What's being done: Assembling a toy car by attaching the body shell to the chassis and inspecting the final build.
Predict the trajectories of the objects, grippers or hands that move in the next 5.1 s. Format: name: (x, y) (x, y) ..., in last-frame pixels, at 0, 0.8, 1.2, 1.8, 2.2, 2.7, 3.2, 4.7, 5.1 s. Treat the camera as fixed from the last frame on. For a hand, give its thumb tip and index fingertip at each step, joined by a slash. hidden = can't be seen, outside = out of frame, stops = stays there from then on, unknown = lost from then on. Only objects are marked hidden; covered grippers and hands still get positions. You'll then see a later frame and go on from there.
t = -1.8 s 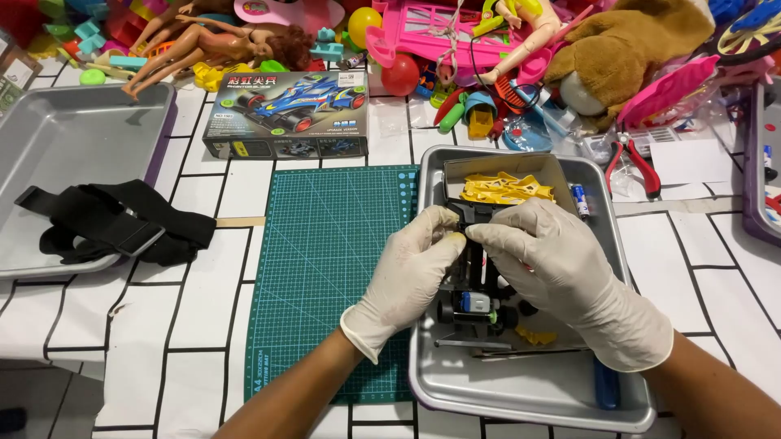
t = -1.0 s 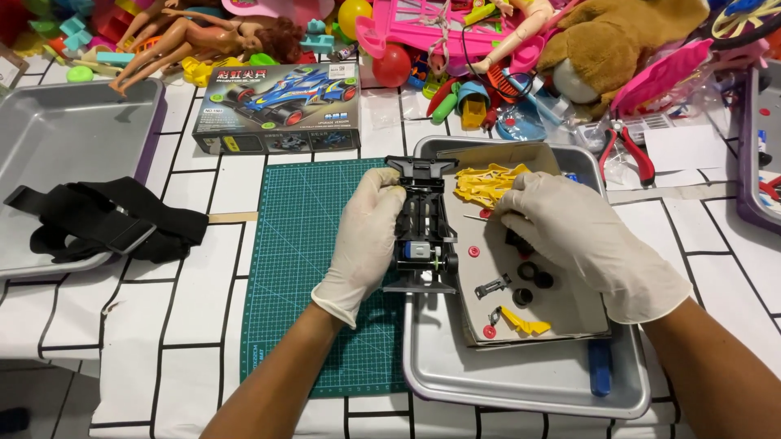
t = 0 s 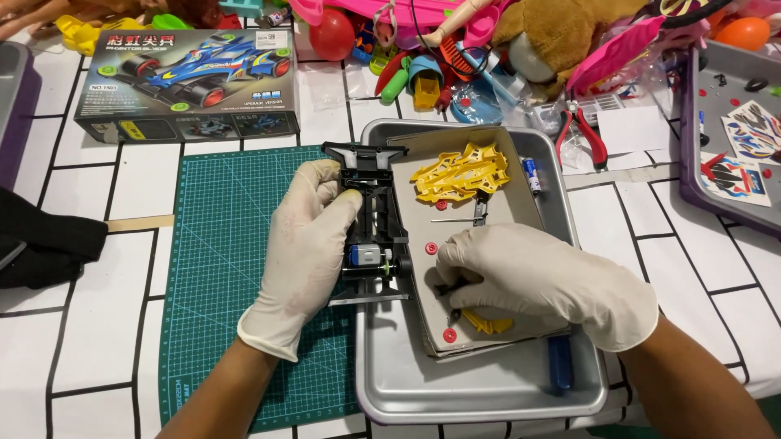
black toy car chassis: (367, 224) (370, 224) (370, 225) (375, 229) (379, 230) stops
thin metal axle: (454, 221) (454, 221) (454, 221) (454, 221) (454, 221) (454, 221) (454, 220) (437, 219) (437, 219)
left hand: (351, 203)/(351, 177) (356, 198)/(357, 178) (355, 198)/(355, 180) (363, 201)/(365, 181) (363, 203)/(367, 177) (365, 206)/(368, 177) (364, 205)/(369, 177) (368, 211)/(375, 181) (369, 212)/(374, 181)
right hand: (458, 304)/(444, 285) (490, 225)/(495, 230) (496, 238)/(492, 238) (495, 220)/(489, 219) (474, 231)/(465, 224) (475, 238)/(461, 221) (469, 233)/(465, 230) (467, 299)/(469, 290) (458, 269)/(474, 283)

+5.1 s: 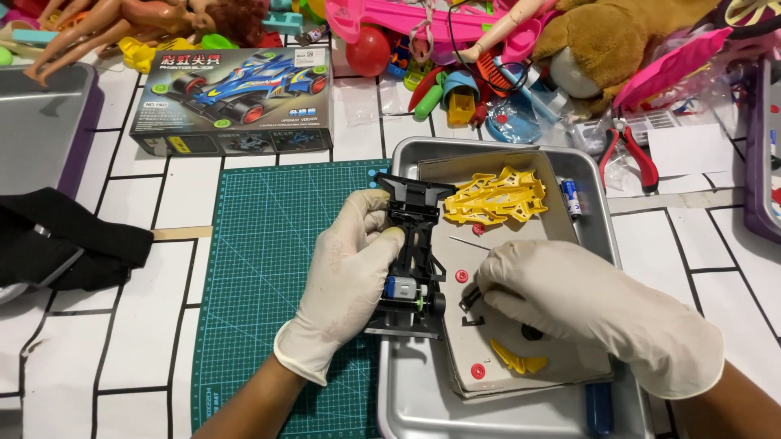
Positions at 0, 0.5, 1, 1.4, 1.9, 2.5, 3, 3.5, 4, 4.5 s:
black toy car chassis: (410, 257) (413, 255) (412, 260) (414, 262) (415, 277) (441, 300) (445, 306) stops
left hand: (397, 235)/(404, 204) (399, 234)/(399, 197) (400, 234)/(405, 210) (403, 234)/(406, 207) (408, 235)/(420, 220) (438, 259)/(445, 256) (439, 265)/(427, 277) (446, 266)/(430, 281) (442, 267)/(431, 280) (441, 263)/(439, 272)
right hand: (487, 296)/(504, 311) (483, 265)/(465, 259) (487, 245)/(484, 251) (476, 257)/(477, 250) (481, 248)/(482, 241) (482, 259)/(481, 250) (470, 262)/(458, 257) (481, 265)/(452, 261) (476, 266)/(460, 262) (477, 267)/(464, 249)

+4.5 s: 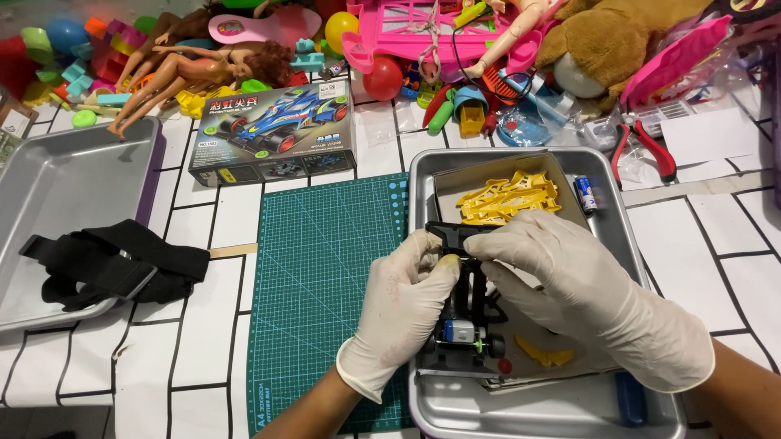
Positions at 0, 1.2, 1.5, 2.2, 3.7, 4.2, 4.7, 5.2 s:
black toy car chassis: (461, 300) (466, 299) (469, 299) (471, 300) (398, 226) (421, 236) stops
left hand: (455, 261)/(454, 269) (457, 259)/(458, 264) (460, 260)/(456, 264) (460, 265)/(456, 269) (386, 220)/(374, 182) (402, 232)/(391, 188) (413, 226)/(405, 189) (408, 231)/(396, 188)
right hand: (488, 262)/(473, 245) (490, 260)/(477, 196) (480, 261)/(467, 206) (483, 268)/(461, 213) (484, 280)/(475, 270) (493, 263)/(485, 254) (512, 224)/(515, 218) (528, 268)/(525, 250)

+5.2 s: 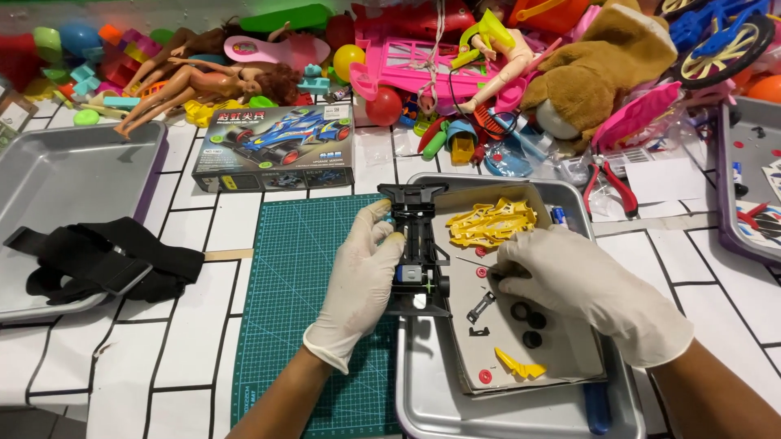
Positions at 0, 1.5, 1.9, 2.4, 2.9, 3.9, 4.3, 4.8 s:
black toy car chassis: (416, 249) (430, 259) (430, 262) (444, 276) (451, 280) (461, 286) (466, 296) (456, 297)
long black plastic gear cover: (509, 271) (495, 255) (485, 248) (450, 266) (459, 255) (463, 254) (458, 259) (456, 260)
left hand: (405, 242)/(396, 202) (418, 249)/(413, 217) (425, 256)/(407, 212) (445, 274)/(439, 279) (441, 262)/(445, 268) (449, 280)/(430, 203) (453, 297)/(450, 209) (442, 287)/(460, 236)
right hand: (511, 285)/(509, 269) (492, 258)/(480, 260) (500, 257)/(490, 230) (473, 271)/(470, 252) (489, 252)/(482, 230) (480, 256)/(480, 243) (475, 265)/(469, 249) (484, 265)/(457, 248)

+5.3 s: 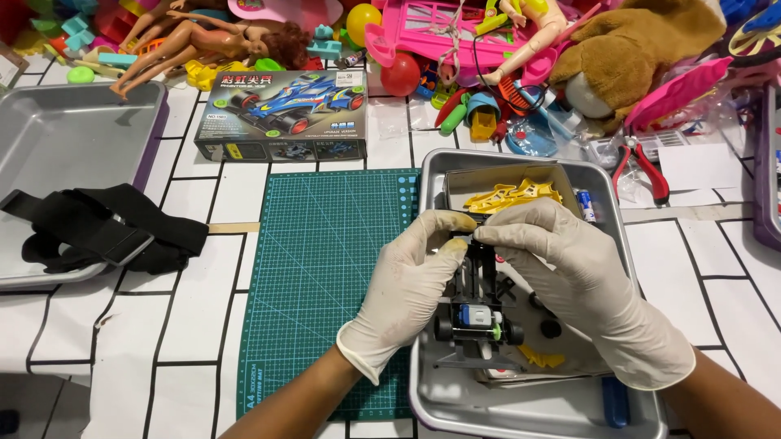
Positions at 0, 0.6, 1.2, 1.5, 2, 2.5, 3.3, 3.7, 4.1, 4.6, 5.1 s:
black toy car chassis: (476, 289) (480, 292) (476, 289) (471, 287) (472, 289) (470, 290) (473, 299) (474, 300) (477, 292) (457, 271) (433, 243)
long black plastic gear cover: (478, 246) (483, 248) (483, 250) (478, 248) (480, 249) (478, 249) (481, 260) (482, 260) (482, 251) (459, 230) (434, 206)
left hand: (464, 243)/(475, 228) (466, 246)/(478, 230) (464, 256)/(456, 177) (455, 250)/(448, 179) (459, 249)/(448, 182) (461, 248)/(455, 187) (465, 259)/(476, 206) (464, 258)/(478, 214) (468, 249)/(474, 215) (444, 230)/(437, 205) (415, 212)/(415, 207)
right hand: (495, 250)/(482, 235) (500, 246)/(495, 227) (500, 246)/(489, 204) (498, 246)/(487, 213) (499, 251)/(497, 221) (495, 253)/(492, 226) (496, 261)/(491, 234) (498, 264)/(491, 236) (500, 248)/(492, 220) (512, 228)/(514, 217) (509, 257)/(521, 256)

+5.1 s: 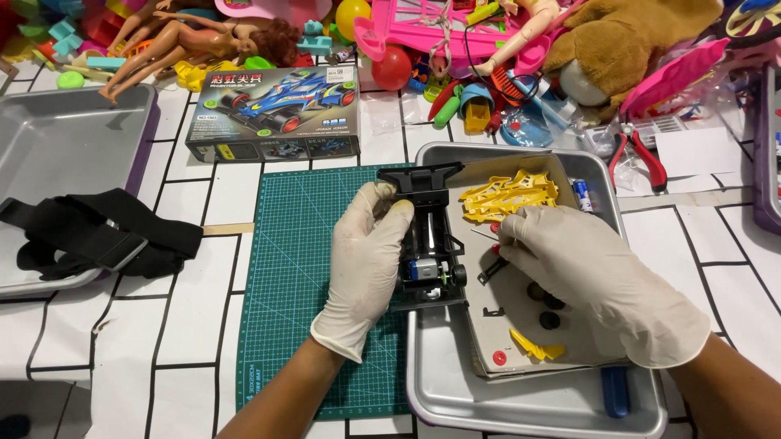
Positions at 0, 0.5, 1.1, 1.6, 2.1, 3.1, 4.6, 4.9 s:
black toy car chassis: (426, 238) (417, 232) (428, 239) (431, 243) (444, 250) (463, 261) (435, 241) (442, 245)
long black plastic gear cover: (426, 200) (416, 192) (430, 200) (434, 202) (450, 213) (467, 226) (438, 203) (445, 207)
thin metal axle: (488, 237) (488, 237) (485, 241) (481, 211) (483, 217) (464, 220) (435, 198) (442, 204)
small black plastic bracket: (492, 271) (491, 268) (503, 286) stops
black toy wheel: (554, 301) (554, 301) (554, 301) (554, 301) (554, 301) (554, 301) (524, 235) (517, 230)
left hand: (407, 207)/(407, 201) (403, 199)/(401, 186) (416, 208)/(416, 191) (418, 208)/(421, 192) (433, 219)/(432, 200) (450, 235)/(436, 206) (421, 210)/(408, 195) (427, 214)/(414, 199)
right hand: (506, 249)/(518, 248) (502, 274)/(500, 266) (514, 246)/(517, 254) (508, 226)/(497, 209) (510, 217)/(491, 212) (509, 229)/(523, 210) (510, 245)/(506, 237) (511, 242)/(516, 238)

